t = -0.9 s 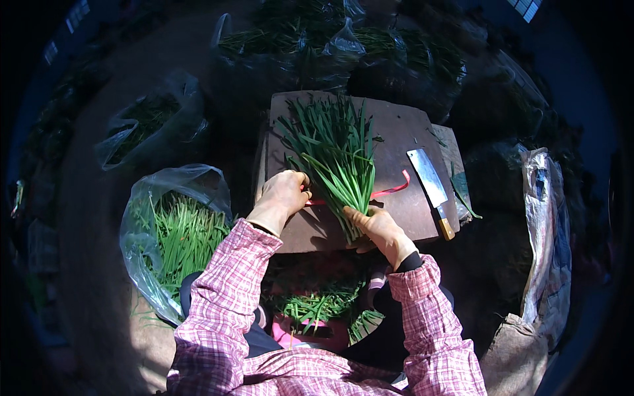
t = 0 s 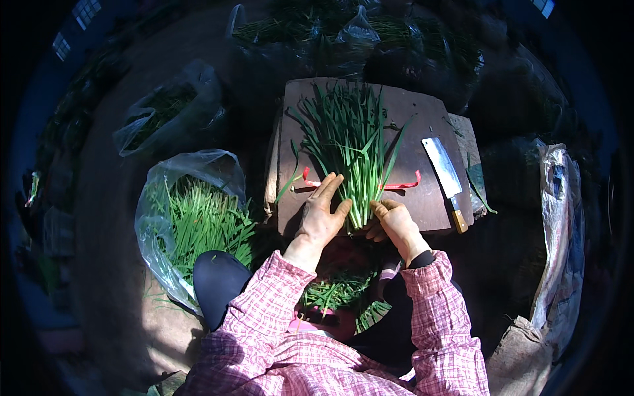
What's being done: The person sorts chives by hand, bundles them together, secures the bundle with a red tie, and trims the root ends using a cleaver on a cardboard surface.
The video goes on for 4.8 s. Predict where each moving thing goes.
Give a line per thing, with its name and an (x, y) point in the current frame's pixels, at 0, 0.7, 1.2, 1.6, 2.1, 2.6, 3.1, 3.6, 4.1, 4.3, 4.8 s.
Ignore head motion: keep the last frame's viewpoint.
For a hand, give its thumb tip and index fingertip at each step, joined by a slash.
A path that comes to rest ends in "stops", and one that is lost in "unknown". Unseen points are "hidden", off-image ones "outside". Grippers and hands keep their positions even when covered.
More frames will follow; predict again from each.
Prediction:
left hand: (347, 201)/(339, 175) (328, 189)/(335, 179) (358, 197)/(371, 185) (359, 197)/(371, 185) (333, 190)/(333, 180) (340, 240)/(339, 238) (345, 225)/(340, 219) (280, 237)/(281, 228) (191, 201)/(186, 202) (179, 192)/(175, 193) (160, 182)/(156, 174)
right hand: (373, 202)/(369, 212) (366, 196)/(374, 199) (352, 241)/(350, 230) (360, 237)/(349, 222) (355, 214)/(365, 210) (349, 213)/(359, 212) (353, 211)/(361, 210) (357, 208)/(365, 207) (369, 209)/(372, 213) stops

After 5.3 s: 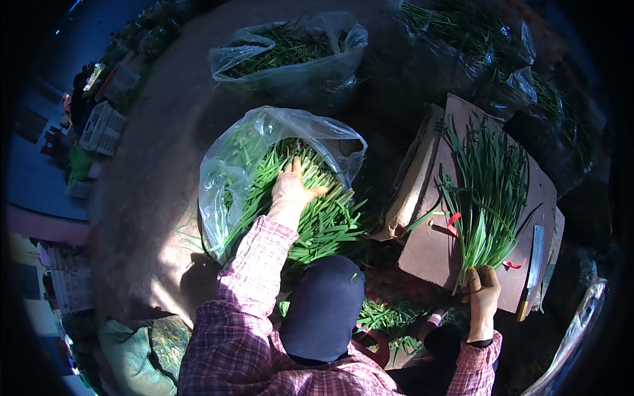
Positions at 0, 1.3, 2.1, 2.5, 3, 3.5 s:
bunch of chives with brownish root ends: (303, 193) (285, 206) (279, 205) (302, 210) (408, 129) (362, 231)
left hand: (322, 190)/(296, 159) (295, 199)/(292, 184) (227, 174)/(250, 141) (273, 188)/(285, 176) (244, 202)/(246, 190) (375, 246)/(392, 220)
right hand: (472, 270)/(472, 272) (303, 191)/(306, 187) (260, 202)/(272, 184) (306, 176)/(308, 168) (445, 98)/(456, 81) (370, 340)/(348, 321)

